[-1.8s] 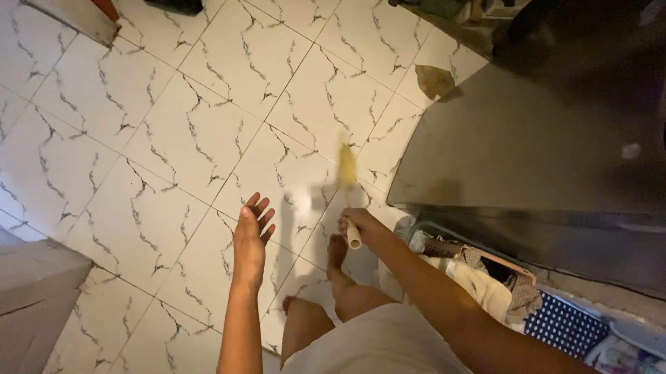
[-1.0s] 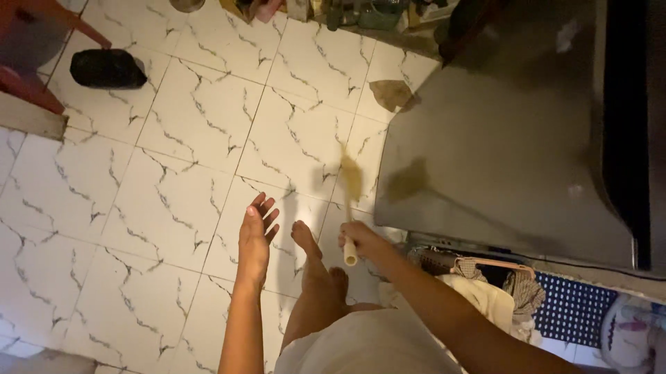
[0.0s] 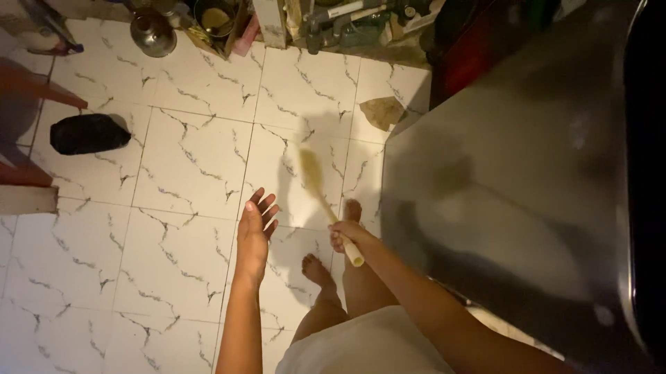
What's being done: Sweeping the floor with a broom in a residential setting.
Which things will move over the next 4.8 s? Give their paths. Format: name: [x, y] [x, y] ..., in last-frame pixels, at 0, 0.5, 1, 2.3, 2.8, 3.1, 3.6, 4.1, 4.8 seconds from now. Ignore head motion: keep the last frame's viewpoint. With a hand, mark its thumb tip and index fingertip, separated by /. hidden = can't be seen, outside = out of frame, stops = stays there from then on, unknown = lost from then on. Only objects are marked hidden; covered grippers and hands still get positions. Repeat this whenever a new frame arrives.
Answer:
yellow broom: [328, 211] [376, 146] [329, 87] [444, 72] [406, 60] [437, 75] [386, 86] [417, 60] [360, 43]
left hand: [247, 202]/[261, 192] [276, 107]/[287, 108] [294, 49]/[300, 62] outside outside outside [319, 18]/[326, 36] [282, 4]/[290, 26] outside
right hand: [328, 226]/[332, 227] [362, 173]/[364, 177] [355, 103]/[351, 109] [426, 85]/[424, 88] [405, 85]/[405, 92] [386, 99]/[385, 105] [395, 100]/[393, 106] [386, 87]/[382, 89] [367, 68]/[367, 73]

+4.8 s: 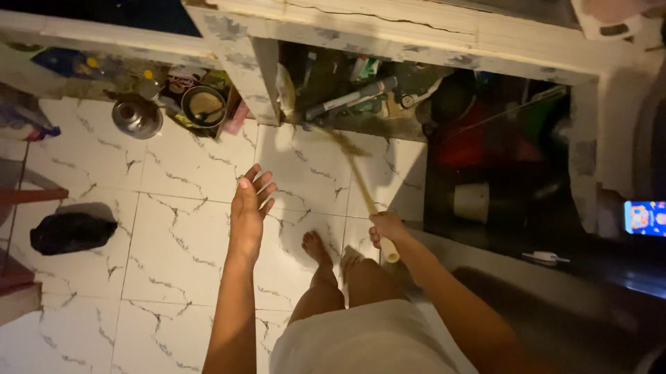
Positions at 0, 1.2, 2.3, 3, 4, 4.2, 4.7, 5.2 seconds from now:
yellow broom: [362, 187] [267, 213] [203, 205] [151, 236] [123, 175] [134, 136] [60, 196] [17, 115]
black plastic bag: [72, 233] [72, 233] [72, 233] [72, 233] [72, 233] [72, 233] [48, 231] [59, 219]
left hand: [243, 178]/[257, 167] [166, 301]/[179, 275] [166, 305]/[178, 278] [43, 363]/[79, 323] outside/[6, 295] outside/[13, 294] outside outside
right hand: [370, 217]/[370, 219] [282, 217]/[285, 220] [252, 197]/[258, 190] [189, 227]/[195, 218] [168, 165]/[171, 161] [177, 144]/[182, 145] [90, 183]/[90, 175] [67, 110]/[69, 103]

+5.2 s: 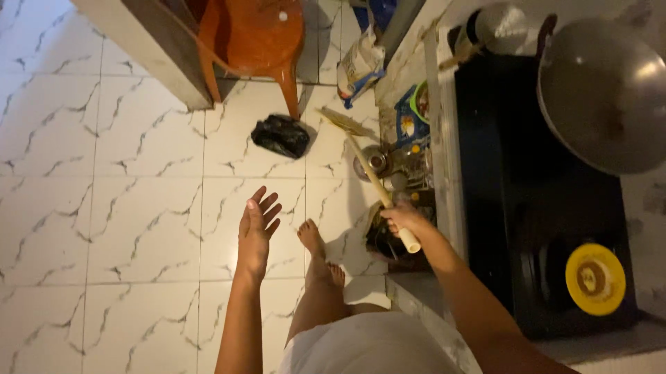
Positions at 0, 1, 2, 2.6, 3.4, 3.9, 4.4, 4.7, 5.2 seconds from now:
yellow broom: [369, 173] [346, 169] [356, 219] [284, 251] [245, 258] [254, 284] [220, 195] [239, 157] [266, 149]
black plastic bag: [281, 136] [281, 136] [281, 136] [281, 136] [281, 136] [281, 136] [281, 136] [273, 132] [332, 125]
left hand: [249, 198]/[264, 187] [239, 130]/[254, 133] [233, 296]/[243, 270] outside/[168, 339] outside/[136, 347] outside/[126, 344] [93, 324]/[128, 289] [119, 248]/[150, 229] [156, 160]/[182, 156]
right hand: [381, 212]/[386, 210] [361, 213]/[366, 219] [371, 261]/[376, 265] [309, 289]/[317, 295] [266, 288]/[276, 290] [252, 302]/[265, 302] [246, 206]/[244, 211] [258, 162]/[261, 168] [269, 163]/[281, 166]

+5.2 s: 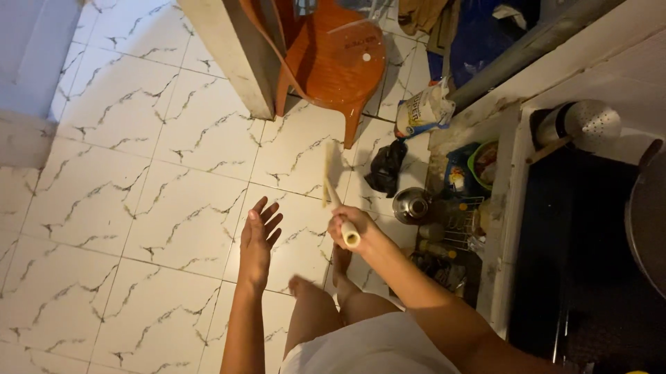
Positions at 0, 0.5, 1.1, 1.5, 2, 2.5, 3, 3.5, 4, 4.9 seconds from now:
yellow broom: [334, 197] [317, 164] [323, 136] [319, 169] [323, 206] [328, 174] [314, 184] [336, 151] [305, 210] [403, 187]
left hand: [250, 210]/[265, 199] [229, 195]/[244, 187] [253, 192]/[249, 184] [247, 208]/[246, 201] [237, 209]/[239, 201] [245, 207]/[248, 202] [240, 190]/[244, 184] [248, 191]/[250, 187] [230, 184]/[236, 174] [303, 164]/[304, 154]
right hand: [334, 211]/[345, 218] [313, 198]/[316, 200] [320, 161]/[324, 160] [332, 212]/[339, 209] [338, 250]/[343, 249] [331, 205]/[335, 210] [316, 231]/[319, 232] [316, 178]/[318, 182] [310, 250]/[315, 250] [407, 211]/[413, 221]

